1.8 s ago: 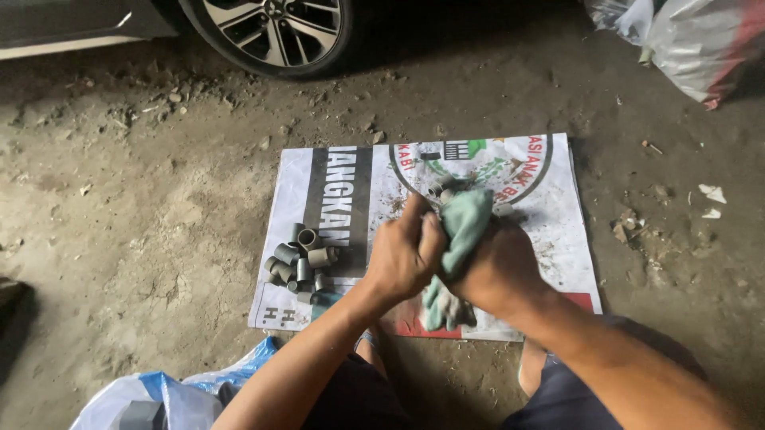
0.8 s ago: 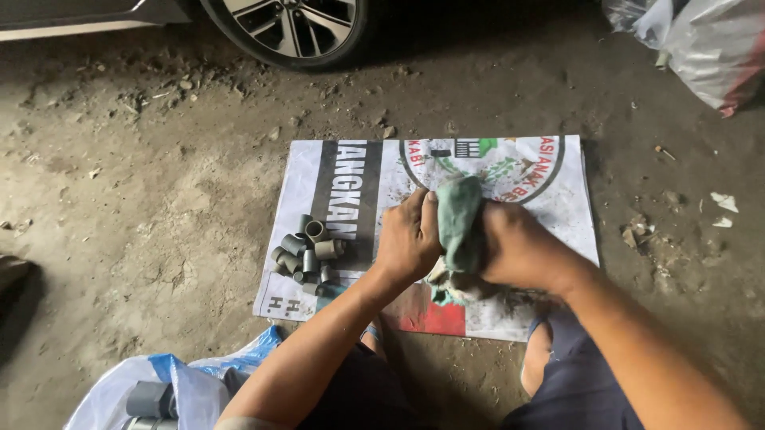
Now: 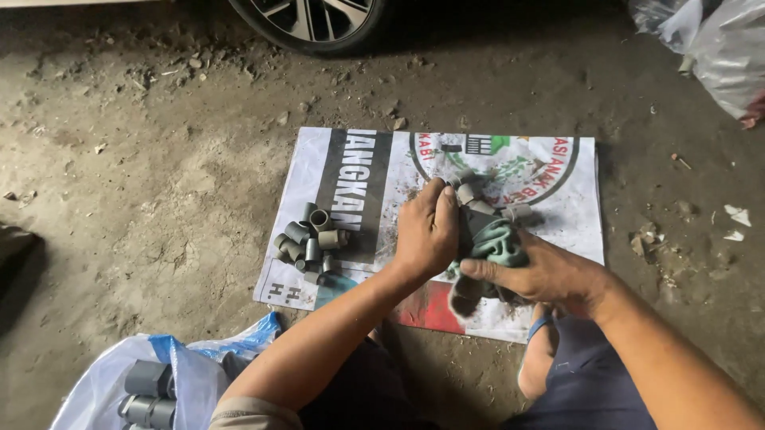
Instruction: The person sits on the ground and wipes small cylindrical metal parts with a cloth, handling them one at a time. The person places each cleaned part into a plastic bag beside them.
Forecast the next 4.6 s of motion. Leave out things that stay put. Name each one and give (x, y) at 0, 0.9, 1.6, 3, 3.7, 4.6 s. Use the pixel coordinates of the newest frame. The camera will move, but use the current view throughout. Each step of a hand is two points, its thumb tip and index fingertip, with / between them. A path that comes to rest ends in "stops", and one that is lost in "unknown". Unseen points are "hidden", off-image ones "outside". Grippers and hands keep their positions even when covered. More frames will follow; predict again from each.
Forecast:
green cloth rag: (490, 253) (465, 238) (461, 257) (471, 265) (497, 277) (466, 254)
gray threaded pipe adapter: (461, 227) (446, 209) (454, 179) (442, 204) (418, 189) (428, 190)
left hand: (447, 192)/(452, 208) (441, 171)/(441, 197) (459, 183)/(450, 147) (462, 185)/(447, 144) (415, 162)/(412, 144) (417, 151)/(426, 149)
right hand: (455, 249)/(463, 223) (484, 258)/(501, 253) (457, 246)/(463, 243) (440, 259)/(447, 256) (494, 193)/(476, 183) (473, 285)/(466, 271)

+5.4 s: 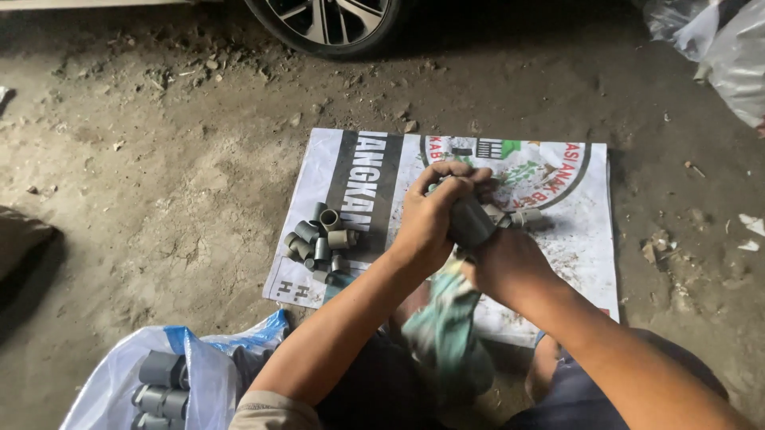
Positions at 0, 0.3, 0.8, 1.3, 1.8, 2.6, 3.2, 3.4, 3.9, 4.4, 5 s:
green cloth rag: (447, 320) (486, 232) (486, 256) (462, 309) (496, 216) (510, 190) (503, 239) (516, 249) (515, 207) (499, 200) (498, 231)
gray threaded pipe adapter: (466, 217) (500, 175) (486, 181) (440, 193) (434, 180) (450, 180) (461, 190) (484, 186) (484, 216) (469, 203) (454, 189)
left hand: (473, 182)/(469, 165) (407, 147)/(439, 138) (421, 158)/(464, 156) (448, 168)/(454, 163) (435, 158)/(442, 151) (479, 171)/(472, 136) (471, 169)/(491, 136) (487, 183)/(476, 139) (466, 184)/(474, 173) (450, 187)/(470, 206) (473, 202)/(469, 207)
right hand: (459, 263)/(477, 269) (475, 246)/(494, 237) (481, 238)/(495, 245) (459, 252)/(476, 244) (485, 214)/(473, 201) (453, 211)/(454, 192) (465, 218)/(488, 173) (489, 205)/(515, 164) (498, 206)/(515, 233) (499, 206)/(513, 200) (484, 204)/(504, 225)

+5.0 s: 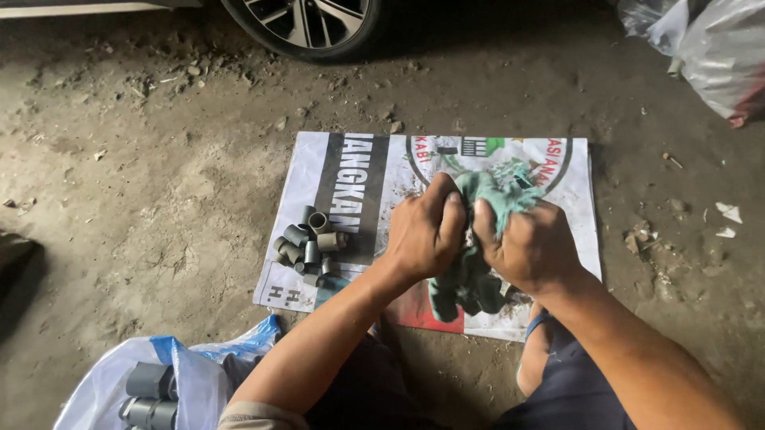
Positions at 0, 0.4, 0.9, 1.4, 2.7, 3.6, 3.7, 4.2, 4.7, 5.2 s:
green cloth rag: (485, 227) (485, 230) (484, 226) (484, 207) (514, 205) (496, 280) (490, 269) (453, 274) (444, 284) (507, 234)
gray threaded pipe adapter: (442, 187) (433, 180) (441, 196) (425, 190) (486, 202) (474, 246) (466, 229) (444, 210) (450, 208) (409, 169)
left hand: (460, 199)/(457, 204) (407, 168)/(421, 174) (414, 163)/(420, 180) (408, 162)/(423, 172) (458, 185)/(468, 175) (464, 232)/(466, 232) (454, 205)/(458, 213) (469, 190)/(491, 171) (457, 170)/(474, 176) (448, 183)/(426, 160)
right hand: (471, 201)/(491, 221) (504, 224)/(496, 223) (468, 258)/(484, 247) (458, 243)/(480, 223) (466, 201)/(470, 197) (470, 299)/(488, 278) (456, 268)/(485, 253) (458, 241)/(451, 232) (436, 247)/(456, 253) (487, 219)/(506, 229)

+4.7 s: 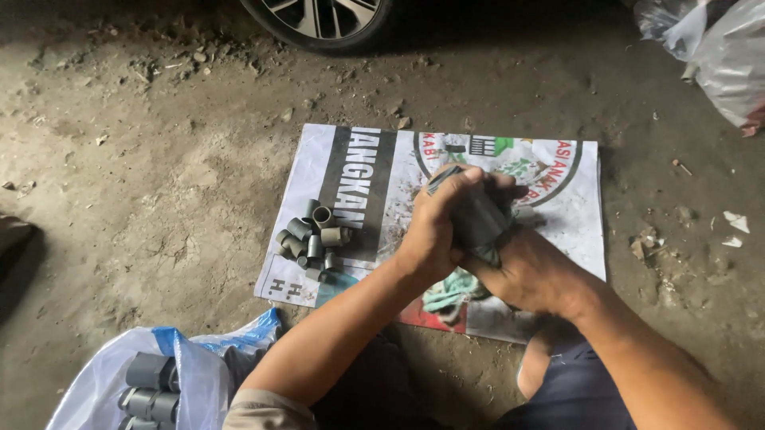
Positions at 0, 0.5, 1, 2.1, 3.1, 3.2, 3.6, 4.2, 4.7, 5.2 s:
green cloth rag: (457, 287) (526, 238) (483, 267) (516, 252) (489, 227) (475, 238) (530, 241) (569, 202) (504, 229) (514, 243)
gray threaded pipe adapter: (469, 209) (426, 167) hidden (463, 178) (476, 167) (477, 166) (466, 211) (493, 231) (485, 257) hidden
left hand: (478, 171)/(494, 177) (465, 184)/(443, 159) (490, 254)/(501, 198) (483, 213)/(462, 151) (482, 218)/(463, 178) (491, 210)/(468, 168) (484, 235)/(476, 194) (499, 265)/(493, 211) (509, 284)/(506, 201) (487, 222)/(489, 177)
right hand: (451, 249)/(469, 255) (505, 222)/(524, 233) (467, 258)/(485, 253) (557, 177)/(529, 166) (471, 222)/(506, 236) (475, 234)/(509, 247) (548, 210)/(546, 221) (546, 242)/(529, 220) (482, 246)/(518, 258) (484, 208)/(517, 234)

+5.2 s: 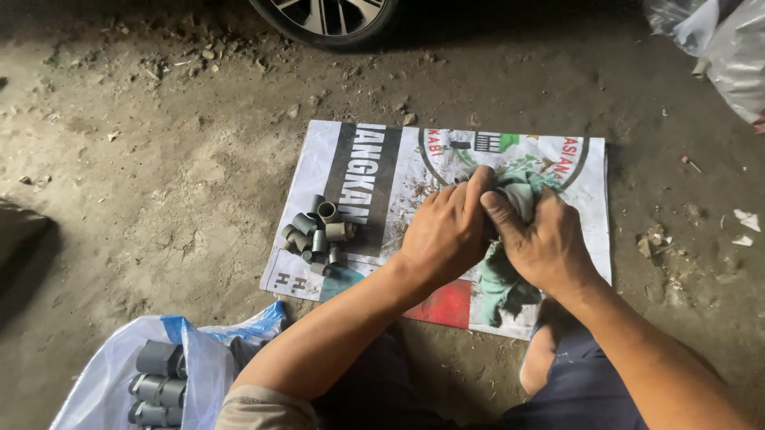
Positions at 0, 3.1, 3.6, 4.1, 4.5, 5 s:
green cloth rag: (512, 233) hidden hidden hidden (489, 263) (498, 215)
gray threaded pipe adapter: hidden (307, 334) (310, 330) (298, 254) (451, 114) (443, 95)
gray pipe adapter stack: hidden hidden hidden (336, 260) (472, 182) (471, 170)
left hand: (484, 212)/(486, 167) (325, 330)/(299, 326) (331, 330)/(309, 327) (341, 272)/(329, 255) (476, 197)/(469, 155) (489, 177)/(473, 154)

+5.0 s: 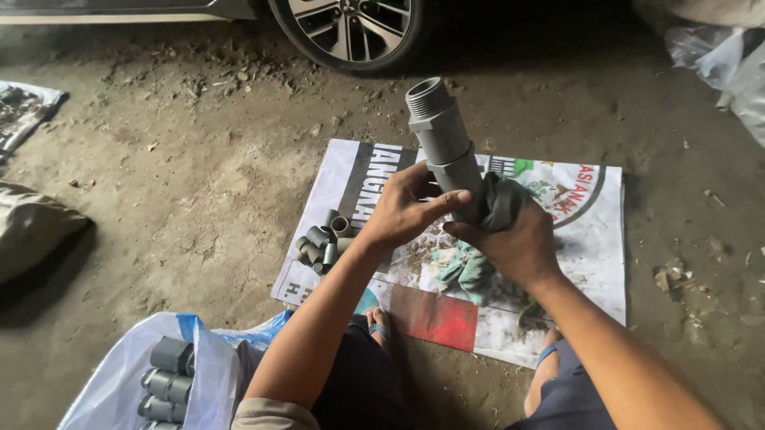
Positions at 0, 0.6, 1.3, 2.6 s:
green cloth rag: (488, 233) (510, 250) (516, 266) (500, 276)
gray threaded pipe adapter: (436, 119) (463, 169) (499, 196) (491, 204)
gray pipe adapter stack: (461, 189) (451, 236) (468, 262) (459, 255)
left hand: (472, 195)/(462, 174) (458, 244)/(458, 223) (470, 271)/(464, 254) (463, 266)/(465, 236)
right hand: (449, 232)/(484, 208) (523, 185)/(508, 176) (500, 237)/(495, 223) (488, 248)/(482, 224)

